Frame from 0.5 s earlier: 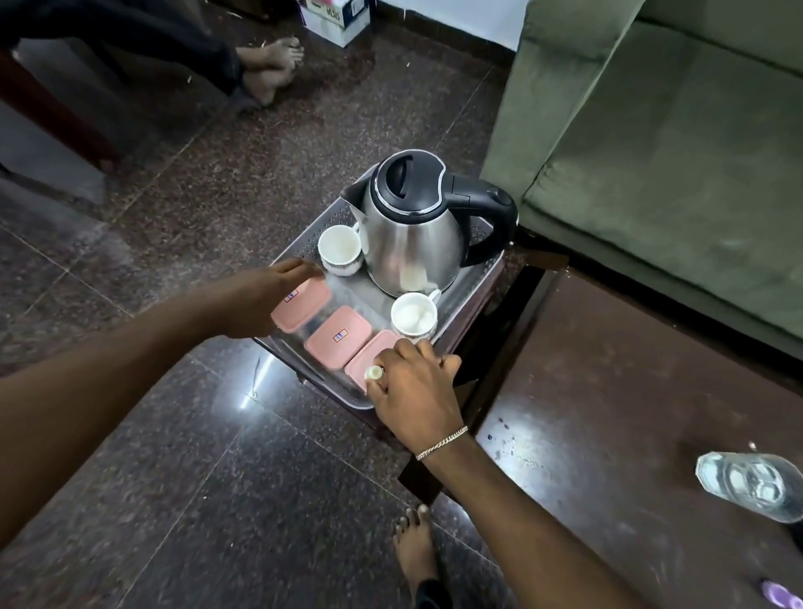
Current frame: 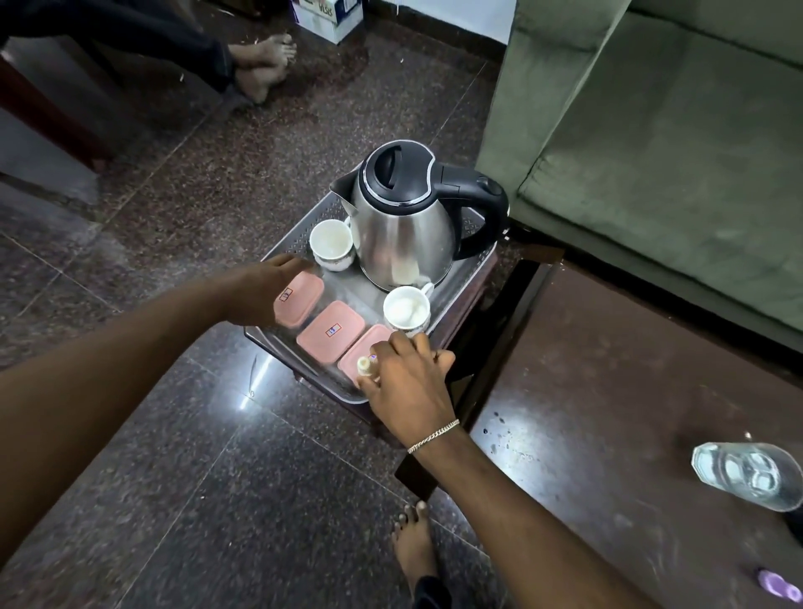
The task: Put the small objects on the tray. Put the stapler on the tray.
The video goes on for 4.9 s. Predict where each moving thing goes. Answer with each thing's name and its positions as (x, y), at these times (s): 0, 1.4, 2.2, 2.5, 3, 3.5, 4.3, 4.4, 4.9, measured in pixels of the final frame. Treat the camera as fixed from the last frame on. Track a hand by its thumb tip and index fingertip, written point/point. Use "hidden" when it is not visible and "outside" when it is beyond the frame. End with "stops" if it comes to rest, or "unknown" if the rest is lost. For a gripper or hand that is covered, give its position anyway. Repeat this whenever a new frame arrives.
small purple bottle: (779, 585) outside outside (717, 497) (323, 332) (323, 326) (320, 335) (320, 336) (343, 347)
silver stapler with yellow end: hidden outside outside (731, 497) (419, 346) (365, 324) (367, 333) (367, 332) (391, 353)
left hand: (279, 324)/(309, 265) outside (801, 571)/outside (678, 482)/(676, 471) (324, 344)/(326, 325) (326, 333)/(327, 320) (320, 348)/(325, 323) (319, 349)/(322, 318) (419, 369)/(419, 307)
right hand: (359, 377)/(376, 360) outside outside (724, 512)/(743, 528) (412, 360)/(433, 361) (360, 333)/(375, 322) (364, 346)/(383, 348) (364, 345)/(384, 346) (464, 364)/(498, 327)

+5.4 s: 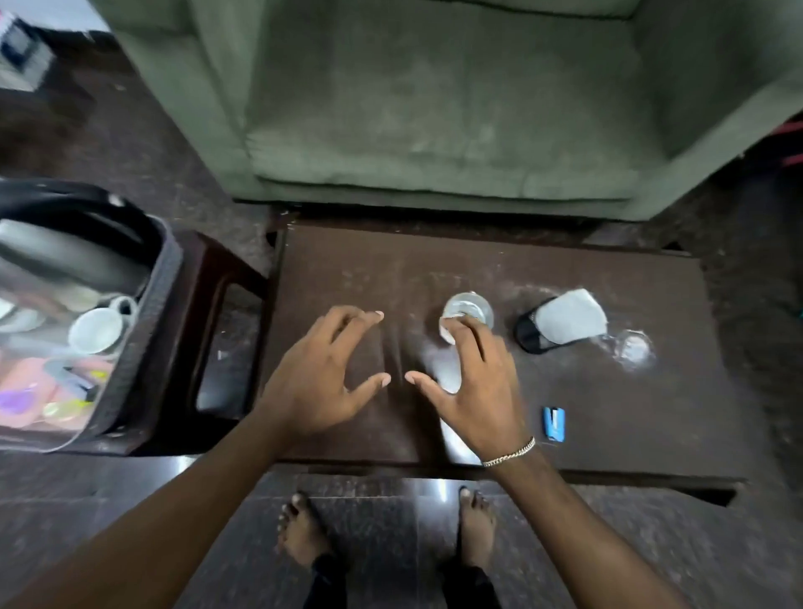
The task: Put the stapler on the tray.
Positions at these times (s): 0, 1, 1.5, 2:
small blue stapler: (553, 423) (535, 411) (340, 363) (5, 399)
left hand: (388, 376)/(379, 316) (519, 415)/(521, 376) (335, 374)/(336, 341) outside
right hand: (412, 373)/(445, 325) (537, 426)/(544, 414) (354, 382)/(355, 358) (27, 412)/(21, 379)

